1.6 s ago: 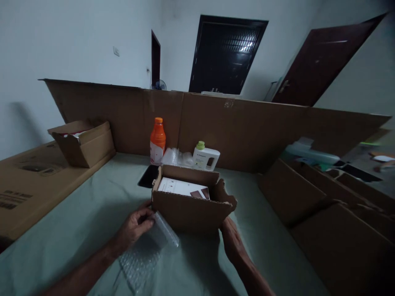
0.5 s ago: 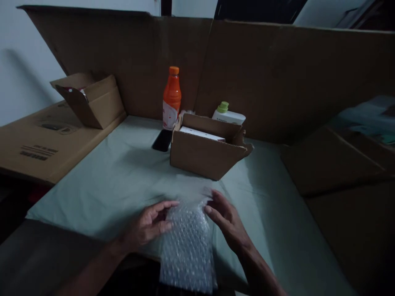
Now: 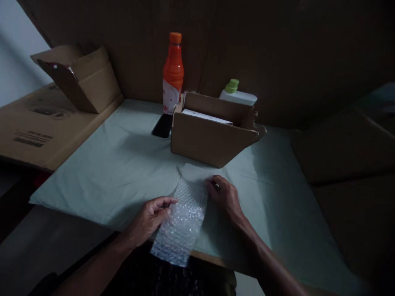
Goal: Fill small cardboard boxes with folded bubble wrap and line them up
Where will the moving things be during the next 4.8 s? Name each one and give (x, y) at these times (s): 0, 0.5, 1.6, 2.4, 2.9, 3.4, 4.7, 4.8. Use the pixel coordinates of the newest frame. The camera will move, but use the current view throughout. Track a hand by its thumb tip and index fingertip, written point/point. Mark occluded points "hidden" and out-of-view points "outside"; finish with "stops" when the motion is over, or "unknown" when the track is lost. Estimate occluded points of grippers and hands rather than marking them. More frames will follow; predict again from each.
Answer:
bubble wrap sheet: (184, 215) (185, 219) (190, 194) (189, 195) (189, 194) (191, 202) (188, 215) (188, 215)
left hand: (173, 210)/(178, 203) (176, 212)/(188, 208) (175, 205)/(181, 192) (174, 203)/(180, 194) (178, 215)/(183, 199) (178, 203)/(184, 192) (179, 223)/(185, 193) (180, 223)/(186, 193)
right hand: (205, 182)/(205, 186) (209, 213)/(201, 201) (198, 235)/(190, 223) (197, 225)/(190, 214) (198, 215)/(190, 207) (199, 221)/(196, 207) (191, 220)/(190, 216) (193, 221)/(191, 215)

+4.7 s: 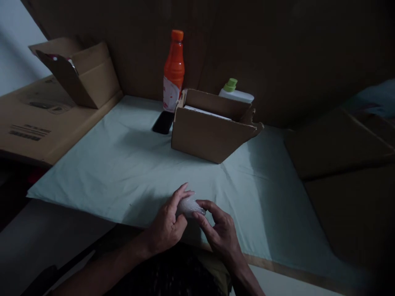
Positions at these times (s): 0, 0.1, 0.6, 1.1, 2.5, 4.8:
small cardboard box with white carton: (211, 128) (211, 128) (211, 128) (211, 128) (212, 129) (141, 148)
left hand: (181, 214)/(187, 186) (182, 215)/(188, 185) (186, 218)/(194, 196) (179, 213)/(194, 205) (188, 125)/(198, 127) (123, 188)/(126, 174)
right hand: (194, 211)/(192, 207) (195, 211)/(193, 206) (202, 203)/(200, 199) (202, 201)/(200, 202) (240, 130)/(237, 136) unknown

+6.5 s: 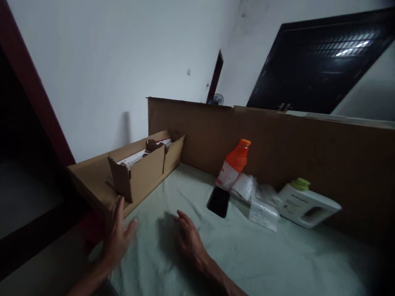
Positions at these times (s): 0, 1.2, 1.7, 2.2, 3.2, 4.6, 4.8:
left hand: (134, 216)/(124, 198) outside unknown
right hand: (179, 235)/(173, 219) outside outside outside unknown

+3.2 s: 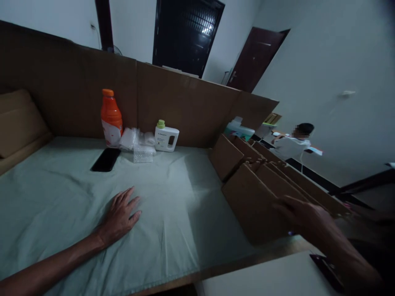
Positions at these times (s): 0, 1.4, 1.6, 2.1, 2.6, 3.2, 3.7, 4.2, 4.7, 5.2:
small cardboard box with white and purple packs: (265, 201) (188, 174) (176, 166) (173, 168) (172, 167) (169, 166) (148, 165) stops
bubble wrap sheet: (144, 155) (144, 155) (144, 155) (144, 155) (132, 143) (82, 225) (106, 248) (145, 222) (143, 212) (143, 220)
right hand: (272, 201)/(275, 208) (195, 192)/(197, 193) (185, 185)/(188, 184) (180, 188)/(184, 185) (180, 188)/(183, 183) (178, 187)/(182, 181) (173, 201)/(176, 183) (170, 209)/(171, 207) (148, 222)/(141, 216) (172, 212)/(173, 206)

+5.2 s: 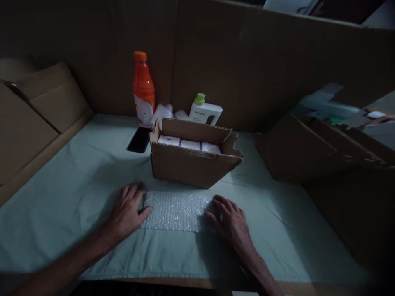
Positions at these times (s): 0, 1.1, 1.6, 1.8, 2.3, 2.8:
small cardboard box with white and purple packs: (191, 156) (191, 156) (191, 156) (191, 156) (191, 156) (207, 163)
bubble wrap sheet: (179, 211) (194, 136) (192, 143) (194, 144) (193, 143) (200, 148)
left hand: (148, 201)/(148, 196) (166, 124)/(171, 127) (162, 141)/(164, 144) (169, 132)/(171, 138) (143, 124)/(151, 122) (177, 167)/(169, 143)
right hand: (211, 210)/(212, 202) (231, 139)/(225, 141) (223, 148)/(218, 148) (223, 139)/(219, 140) (261, 146)/(253, 151) (221, 175)/(224, 172)

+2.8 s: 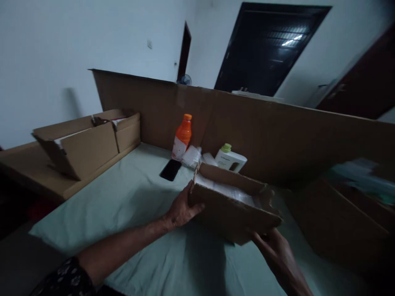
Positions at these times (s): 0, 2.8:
small cardboard box with white and purple packs: (231, 206) (140, 140)
left hand: (205, 202)/(199, 181) (155, 195)/(156, 185)
right hand: (243, 222)/(246, 221) (342, 219)/(342, 220)

